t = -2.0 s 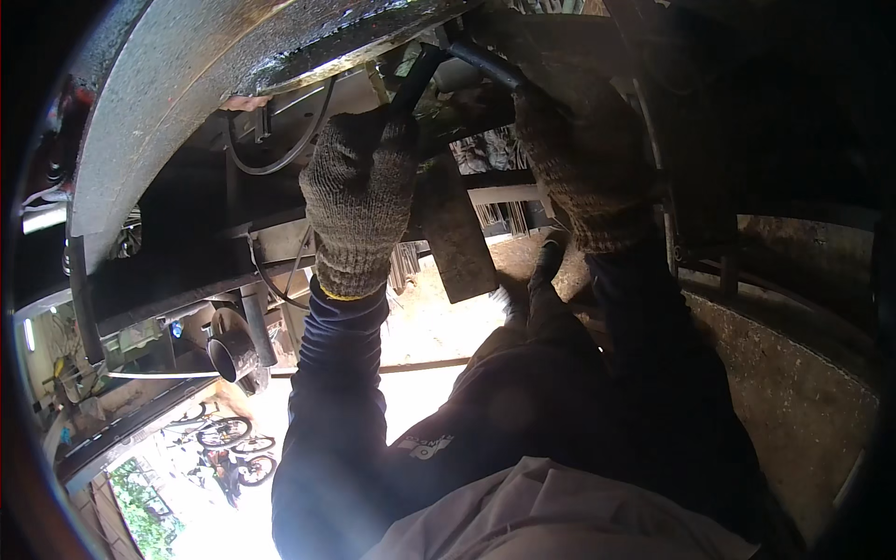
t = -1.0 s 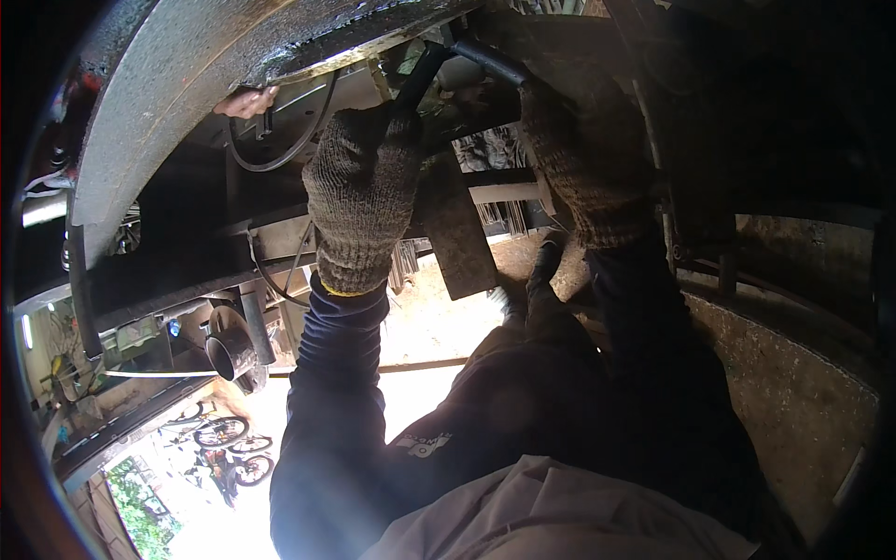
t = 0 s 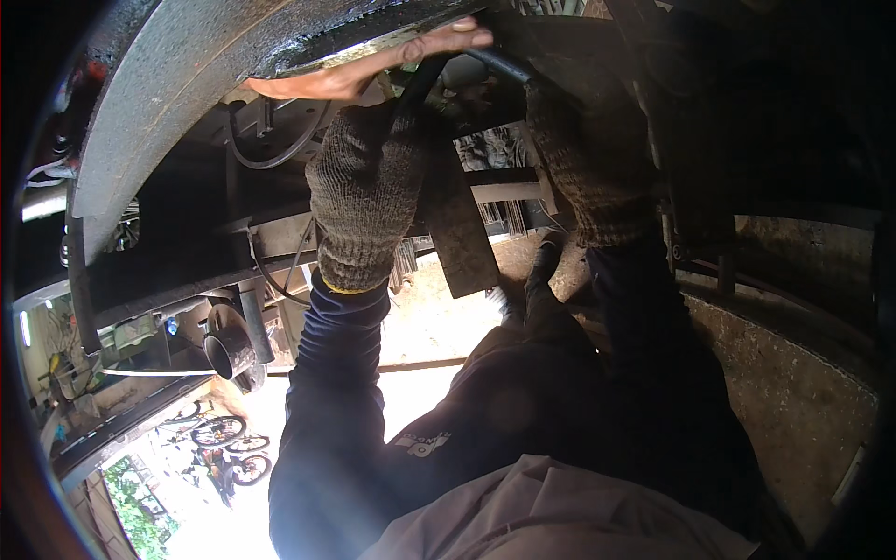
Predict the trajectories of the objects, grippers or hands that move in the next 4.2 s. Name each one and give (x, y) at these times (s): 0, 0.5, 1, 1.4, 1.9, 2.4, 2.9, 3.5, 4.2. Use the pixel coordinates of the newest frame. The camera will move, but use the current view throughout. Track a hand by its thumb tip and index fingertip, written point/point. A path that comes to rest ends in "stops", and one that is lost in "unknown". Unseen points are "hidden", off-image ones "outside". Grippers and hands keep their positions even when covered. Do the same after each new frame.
left hand: (414, 133)/(393, 103) (413, 128)/(400, 95) (414, 130)/(399, 115) (413, 121)/(398, 121) (415, 119)/(398, 121) (414, 118)/(398, 127) (414, 117)/(398, 120) stops

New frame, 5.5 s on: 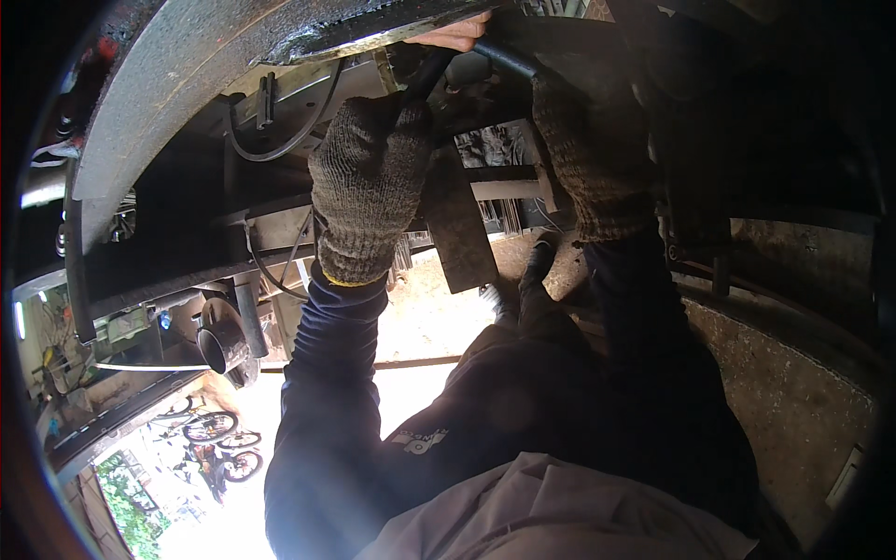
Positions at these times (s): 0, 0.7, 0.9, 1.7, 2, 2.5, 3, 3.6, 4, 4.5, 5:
left hand: (420, 113)/(407, 111) (422, 115)/(404, 114) (423, 113)/(409, 114) (427, 132)/(415, 100) (431, 132)/(412, 95) (434, 129)/(406, 89) (424, 121)/(405, 103) (422, 121)/(402, 109) (424, 121)/(405, 112) stops
right hand: (527, 87)/(539, 59) (534, 83)/(539, 54) (535, 83)/(537, 56) (534, 85)/(538, 53) (533, 84)/(537, 54) (540, 76)/(539, 42) (533, 77)/(556, 48) (534, 74)/(556, 47) (533, 75)/(555, 45) (532, 77)/(551, 46) (541, 72)/(556, 40)

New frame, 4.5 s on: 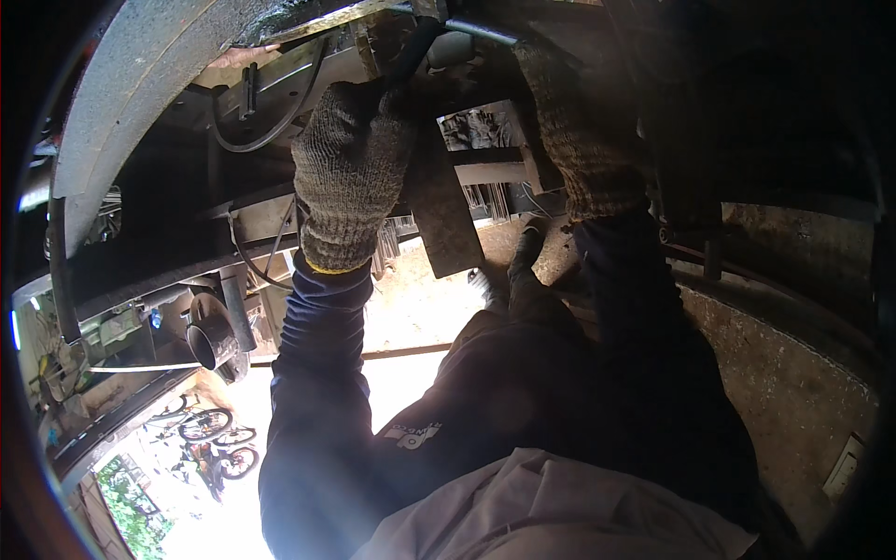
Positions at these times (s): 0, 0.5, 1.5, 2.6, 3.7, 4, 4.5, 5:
left hand: (407, 102)/(383, 100) (411, 104)/(389, 99) (408, 107)/(387, 98) (403, 103)/(391, 101) (403, 102)/(394, 100) (404, 98)/(393, 97) (405, 99)/(394, 94) (418, 102)/(400, 86)
right hand: (519, 56)/(539, 26) (528, 52)/(544, 19) (526, 54)/(542, 22) (523, 57)/(542, 27) (540, 42)/(538, 21) (525, 51)/(540, 20) stops

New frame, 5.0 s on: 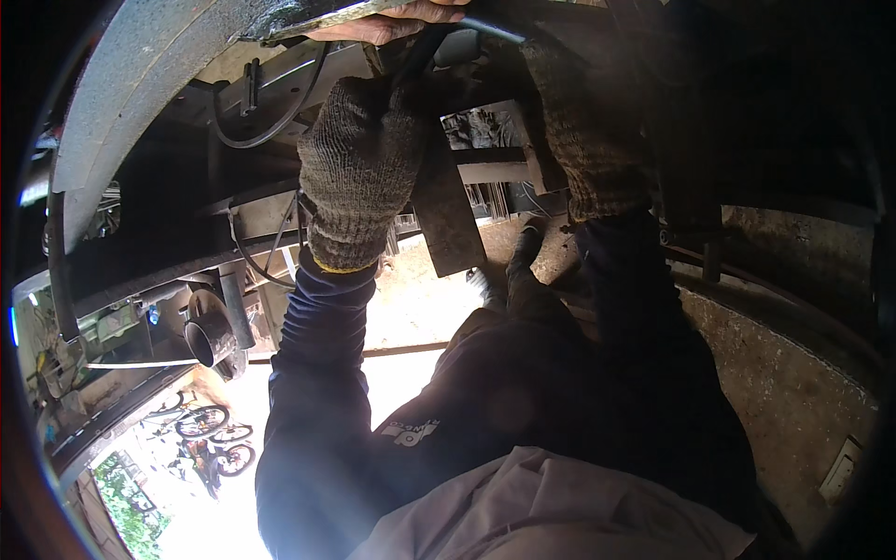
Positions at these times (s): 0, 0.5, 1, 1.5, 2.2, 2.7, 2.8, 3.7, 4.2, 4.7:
left hand: (422, 101)/(404, 84) (420, 91)/(408, 68) (424, 96)/(407, 68) (419, 93)/(404, 77) (404, 106)/(404, 73) (425, 100)/(406, 70) (423, 108)/(411, 67) (379, 105)/(415, 53) (419, 106)/(401, 67) (406, 82)/(400, 70)

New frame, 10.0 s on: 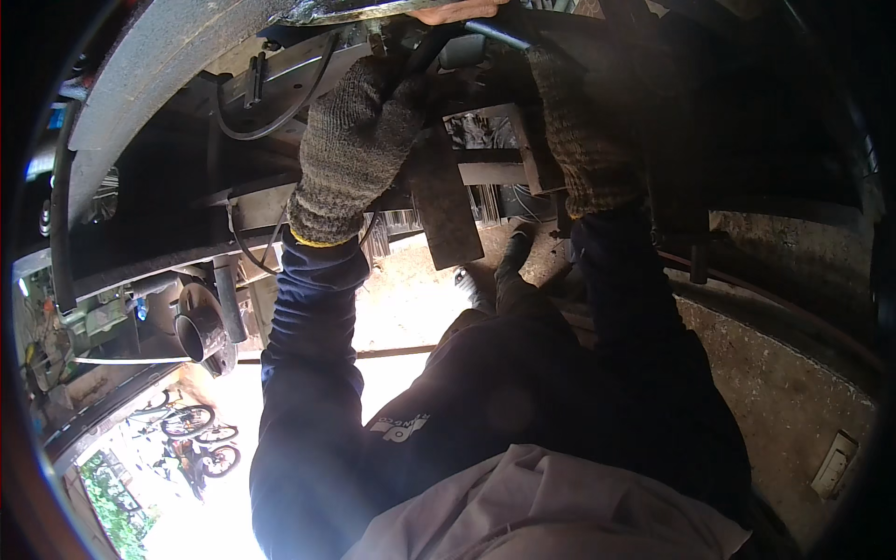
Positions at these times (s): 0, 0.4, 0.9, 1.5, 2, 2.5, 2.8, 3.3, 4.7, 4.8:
left hand: (416, 89)/(415, 71) (421, 99)/(410, 72) (420, 93)/(413, 70) (418, 103)/(415, 76) (421, 100)/(411, 77) (426, 102)/(413, 79) (419, 106)/(415, 79) (418, 96)/(411, 63) (427, 88)/(417, 59) (432, 81)/(416, 52)

